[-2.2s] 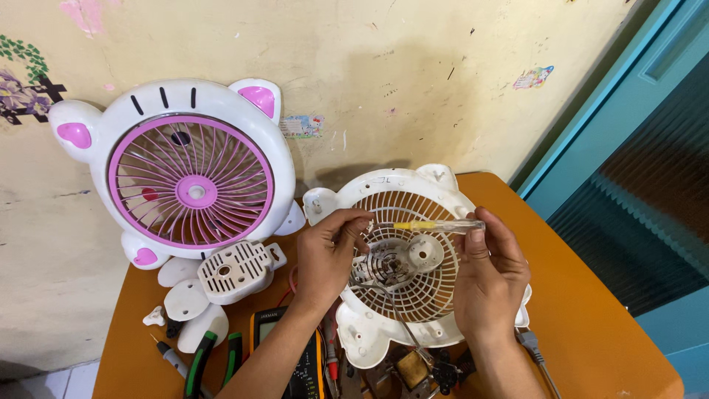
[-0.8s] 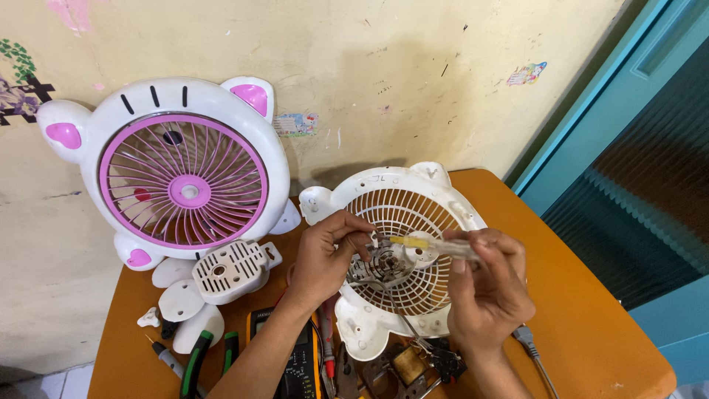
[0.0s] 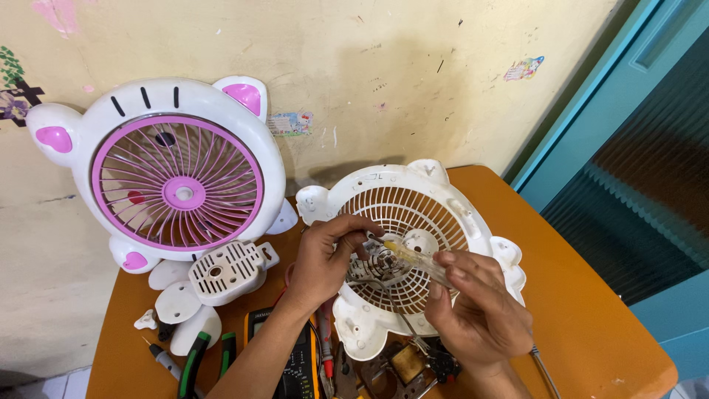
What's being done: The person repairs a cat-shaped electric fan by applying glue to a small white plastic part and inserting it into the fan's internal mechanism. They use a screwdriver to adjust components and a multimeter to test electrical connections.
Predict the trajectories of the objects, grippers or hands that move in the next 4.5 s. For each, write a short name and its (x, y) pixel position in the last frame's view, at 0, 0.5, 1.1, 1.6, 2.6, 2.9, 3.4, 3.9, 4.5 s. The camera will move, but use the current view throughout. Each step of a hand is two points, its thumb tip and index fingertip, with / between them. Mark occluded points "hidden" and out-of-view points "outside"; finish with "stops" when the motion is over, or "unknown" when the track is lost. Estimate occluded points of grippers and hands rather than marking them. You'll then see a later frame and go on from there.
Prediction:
clear and yellow tester screwdriver: (412, 256) (408, 259) (423, 258) (414, 257) (401, 218) (391, 213) (372, 228) (371, 233) (370, 236)
small screw: (369, 234) (372, 235) (380, 248) hidden hidden hidden hidden hidden hidden
left hand: (360, 237)/(379, 230) (356, 242)/(378, 232) (366, 245)/(382, 244) (366, 250)/(381, 247) (352, 270)/(373, 214) (345, 265)/(364, 207) (343, 264)/(355, 221) (343, 269)/(361, 237) (346, 271)/(359, 239)
right hand: (436, 281)/(453, 267) (425, 285)/(436, 276) (452, 273)/(465, 260) (437, 273)/(452, 258) (406, 209)/(413, 186) (390, 207)/(396, 184) (371, 235)/(373, 210) (368, 240)/(370, 216) (366, 241)/(369, 220)

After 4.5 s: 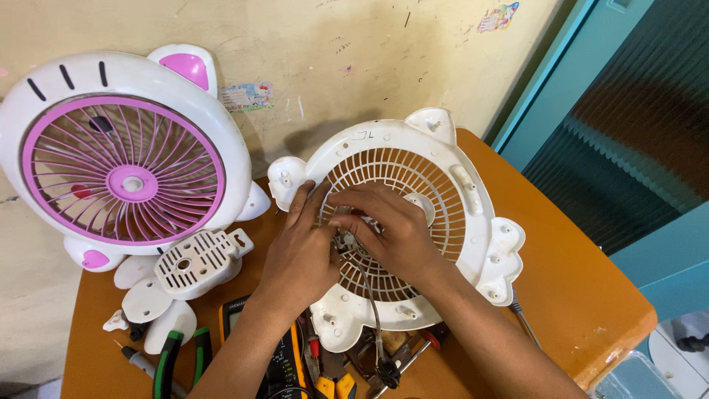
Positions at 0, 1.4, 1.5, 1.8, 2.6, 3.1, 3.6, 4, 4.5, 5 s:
white rear fan housing with grille: (391, 225) (386, 222) (385, 221) (385, 222) (385, 219) (382, 217) (381, 214) stops
left hand: (321, 254)/(334, 218) (325, 234)/(344, 213) (325, 234)/(343, 213) (325, 236)/(342, 208) (330, 235)/(338, 207) (326, 238)/(334, 216) stops
right hand: (336, 222)/(337, 200) (334, 243)/(334, 225) (332, 241)/(334, 224) (334, 242)/(334, 227) (336, 243)/(337, 234) (341, 237)/(340, 231) (333, 240)/(340, 230) (329, 238)/(344, 230) (329, 233)/(351, 228) (326, 233)/(349, 227)

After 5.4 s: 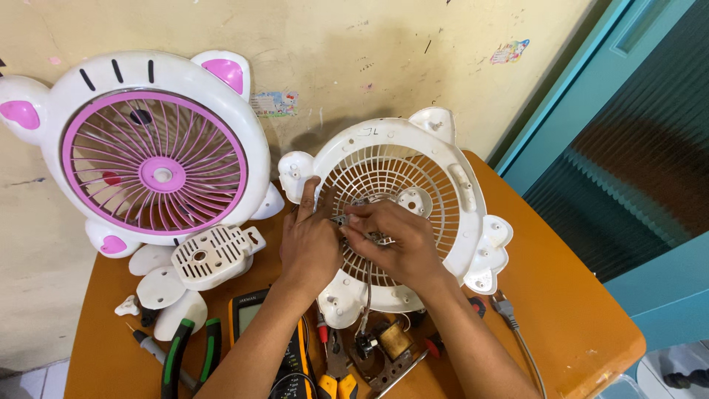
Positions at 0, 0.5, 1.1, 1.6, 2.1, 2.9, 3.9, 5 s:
white rear fan housing with grille: (389, 217) (390, 215) (386, 215) (386, 213) (378, 207) (376, 204) stops
left hand: (332, 235)/(335, 203) (328, 244)/(336, 229) (334, 243)/(339, 229) (336, 238)/(339, 218) (334, 230)/(340, 199) (335, 231)/(331, 197) (331, 234)/(330, 201) (326, 234)/(320, 190)
right hand: (346, 234)/(357, 228) (354, 231)/(356, 222) (347, 240)/(353, 230) (342, 235)/(359, 229) (341, 239)/(342, 229) (337, 236)/(339, 222) (335, 231)/(337, 219) (323, 234)/(327, 218)

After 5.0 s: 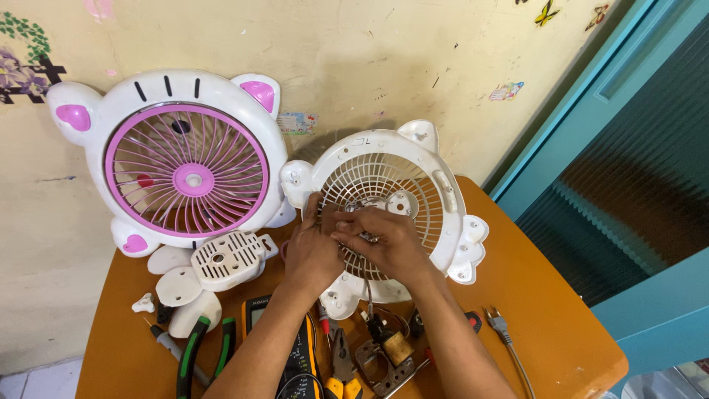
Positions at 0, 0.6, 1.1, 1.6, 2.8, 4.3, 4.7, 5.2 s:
white rear fan housing with grille: (380, 217) (380, 219) (370, 220) (364, 218) (387, 221) stops
left hand: (336, 244)/(333, 204) (343, 237)/(328, 205) (326, 254)/(320, 197) (317, 239)/(288, 191) (347, 241)/(317, 209) (350, 232)/(317, 202) (356, 238)/(322, 203) (349, 236)/(323, 206)
right hand: (339, 241)/(343, 227) (325, 242)/(340, 234) (361, 247)/(349, 239) (350, 237)/(351, 233) (343, 232)/(347, 230) (334, 227)/(335, 223) (341, 230)/(344, 229) (344, 238)/(341, 224)

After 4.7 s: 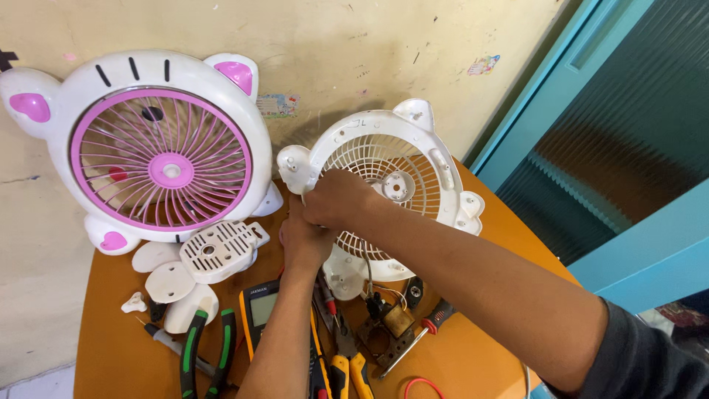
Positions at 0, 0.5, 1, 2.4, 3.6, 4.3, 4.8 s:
left hand: (345, 220)/(308, 187) (338, 219)/(310, 190) (329, 211)/(313, 200) (334, 206)/(316, 192) (330, 216)/(307, 196) stops
right hand: (330, 214)/(333, 213) (333, 222)/(329, 207) (336, 216)/(343, 217) (332, 228)/(334, 214) (340, 228)/(340, 222) (333, 219)/(335, 217) (343, 224)/(346, 222)

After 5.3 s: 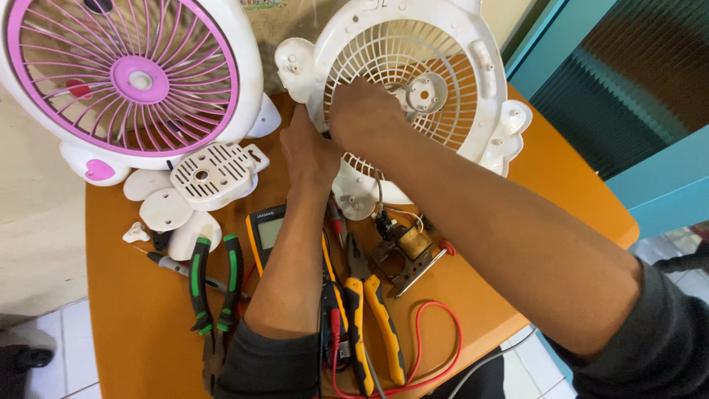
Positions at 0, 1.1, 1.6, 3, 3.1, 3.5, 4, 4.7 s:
white rear fan housing with grille: (403, 98) (402, 119) stops
left hand: (346, 126)/(322, 106) (342, 139)/(313, 107) (348, 139)/(302, 103) (345, 139)/(337, 149) (346, 141)/(338, 150) (347, 141)/(341, 146) (348, 136)/(342, 137) (361, 132)/(340, 148)
right hand: (346, 131)/(351, 120) (356, 97)/(339, 92) (360, 106)/(349, 87) (353, 91)/(365, 84) (354, 101)/(359, 89) (347, 104)/(354, 93) (340, 103)/(358, 93) (344, 88)/(368, 83)

